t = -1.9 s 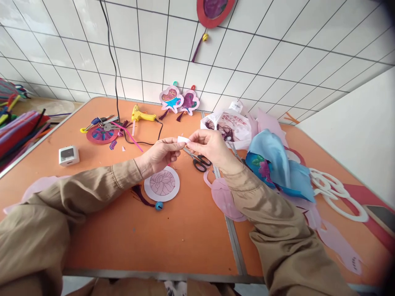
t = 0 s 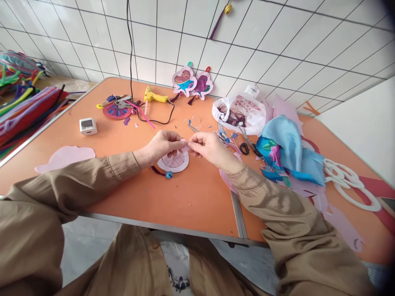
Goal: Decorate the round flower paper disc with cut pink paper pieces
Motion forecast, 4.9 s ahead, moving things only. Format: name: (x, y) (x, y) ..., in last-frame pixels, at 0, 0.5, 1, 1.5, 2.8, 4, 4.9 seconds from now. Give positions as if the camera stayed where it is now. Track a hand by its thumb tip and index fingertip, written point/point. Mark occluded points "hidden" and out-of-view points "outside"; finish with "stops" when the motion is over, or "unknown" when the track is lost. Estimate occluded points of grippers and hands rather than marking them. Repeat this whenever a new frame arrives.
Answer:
small pink paper piece: (185, 146) (185, 145) (184, 144) (186, 146) (184, 142) (186, 136) (189, 143)
large black-handled scissors: (194, 130) (194, 130) (194, 130) (194, 130) (194, 130) (198, 137) (193, 132)
left hand: (188, 142)/(182, 148) (190, 139)/(182, 147) (187, 138)/(189, 138) (186, 141)/(188, 143) (187, 146)/(180, 143) (190, 136)/(180, 139) (195, 139)/(186, 148)
right hand: (184, 143)/(190, 147) (184, 142)/(192, 148) (187, 143)/(193, 149) (187, 143)/(193, 148) (198, 139)/(199, 142) (204, 144)/(203, 148) (186, 137)/(194, 149)

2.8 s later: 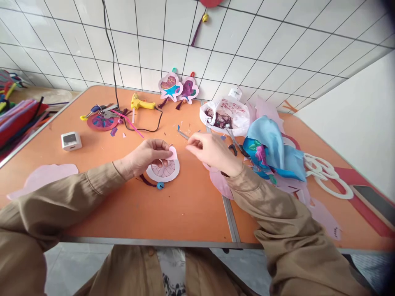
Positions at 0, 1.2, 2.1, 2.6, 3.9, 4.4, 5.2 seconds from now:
small pink paper piece: (172, 153) (173, 147) (177, 154) (176, 153) (173, 154) (184, 171) (189, 178)
large black-handled scissors: (186, 136) (188, 146) (179, 143) (179, 143) (191, 142) (201, 153) (204, 163)
left hand: (176, 156)/(168, 154) (177, 148)/(168, 150) (182, 150)/(174, 158) (181, 149)/(173, 157) (178, 155)/(173, 161) (189, 172)/(182, 177) (194, 186)/(188, 184)
right hand: (187, 147)/(189, 150) (194, 150)/(193, 155) (173, 149)/(183, 159) (178, 147)/(184, 158) (195, 149)/(189, 136) (193, 165)/(194, 155) (185, 175)/(194, 156)

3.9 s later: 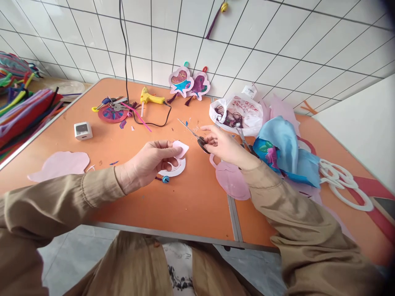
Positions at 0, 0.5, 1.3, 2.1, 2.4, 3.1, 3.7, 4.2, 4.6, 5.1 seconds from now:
small pink paper piece: (180, 149) (190, 167) (195, 173) (193, 175) (193, 175) (192, 173) (191, 175) (187, 167) (189, 171) (182, 160)
large black-handled scissors: (198, 138) (209, 149) (211, 159) (206, 162) (205, 163) (204, 163) (202, 165) (203, 161) (202, 163) (197, 174)
left hand: (186, 149)/(180, 156) (195, 167)/(187, 172) (200, 181)/(193, 179) (199, 183)/(192, 181) (197, 178)/(190, 182) (198, 174)/(191, 179) (199, 180)/(189, 182) (190, 168)/(183, 173) (194, 173)/(186, 178) (185, 160)/(178, 167)
right hand: (202, 146)/(196, 132) (199, 161)/(201, 151) (191, 170)/(201, 152) (188, 175)/(195, 159) (188, 175)/(195, 161) (188, 175)/(193, 161) (186, 179)/(192, 164) (187, 177)/(194, 161) (185, 178)/(194, 161) (200, 184)/(192, 177)

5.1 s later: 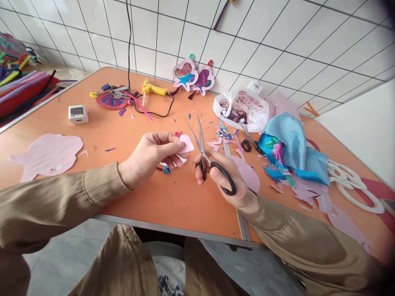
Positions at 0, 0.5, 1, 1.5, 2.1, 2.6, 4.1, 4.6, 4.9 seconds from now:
small pink paper piece: (186, 144) (184, 144) (184, 145) (184, 144) (183, 144) (183, 144) (184, 147) (188, 159) (191, 167)
large black-handled scissors: (205, 157) (199, 162) (198, 163) (197, 163) (196, 163) (196, 163) (215, 145) (207, 141) (201, 145)
left hand: (190, 143)/(182, 152) (189, 144)/(184, 151) (190, 145)/(183, 153) (190, 144)/(182, 151) (189, 146)/(181, 152) (188, 145)/(180, 152) (191, 145)/(183, 154) (197, 161)/(189, 165) (201, 168)/(190, 172)
right hand: (209, 168)/(196, 165) (197, 175)/(192, 170) (191, 176)/(191, 170) (192, 177)/(191, 171) (194, 174)/(191, 172) (192, 177)/(190, 173) (200, 160)/(205, 150) (191, 157)/(197, 145) (185, 163)/(192, 150)

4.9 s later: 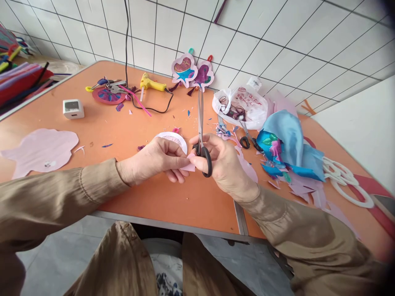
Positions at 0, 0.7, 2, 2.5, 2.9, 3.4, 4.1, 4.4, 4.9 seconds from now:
small pink paper piece: (189, 163) (189, 160) (188, 168) (183, 159) (186, 161) (186, 154) (187, 152) (186, 155) (188, 162)
large black-handled scissors: (201, 141) (204, 139) (203, 141) (209, 142) (210, 139) (214, 139) stops
left hand: (200, 164)/(189, 168) (198, 162)/(187, 166) (195, 169)/(186, 173) (199, 169)/(186, 169) (197, 167)/(185, 170) (198, 168)/(189, 163) (200, 168)/(187, 159) (201, 165)/(185, 161) (197, 174)/(186, 166)
right hand: (184, 159)/(191, 146) (187, 151)/(193, 141) (184, 163)/(193, 149) (186, 159)/(197, 147) (190, 157)/(198, 142) (187, 155)/(200, 144) (190, 153)/(201, 142) (189, 155)/(200, 143) (188, 156)/(200, 142)

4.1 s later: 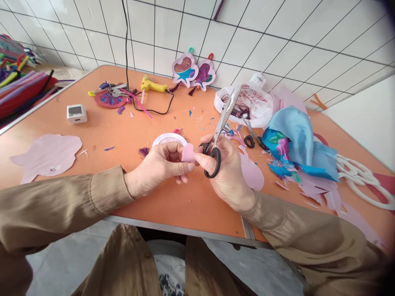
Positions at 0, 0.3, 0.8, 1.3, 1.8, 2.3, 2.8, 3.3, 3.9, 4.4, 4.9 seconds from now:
small pink paper piece: (188, 154) (187, 157) (189, 163) (189, 157) (191, 158) (190, 159) (189, 154) (182, 144) (181, 145) (182, 148) (181, 152)
large black-handled scissors: (215, 139) (216, 140) (216, 140) (217, 138) (217, 138) (216, 138) (213, 138) (201, 157) (196, 159) (199, 159) (198, 162)
left hand: (202, 170)/(188, 161) (203, 167)/(187, 163) (199, 176)/(187, 168) (201, 166)/(190, 165) (207, 173)/(194, 165) (200, 166)/(190, 166) (198, 160)/(189, 163) (190, 144)/(185, 151) (189, 142)/(187, 152) (191, 149)/(186, 156) (188, 153)/(182, 158)
right hand: (192, 155)/(202, 143) (190, 157)/(202, 144) (189, 158)/(201, 143) (193, 155)/(204, 141) (190, 153)/(204, 141) (191, 157)/(201, 143) (200, 149)/(200, 145) (206, 169)/(192, 169) (197, 173)/(188, 171) (205, 171)/(192, 172) (206, 173)/(199, 177)

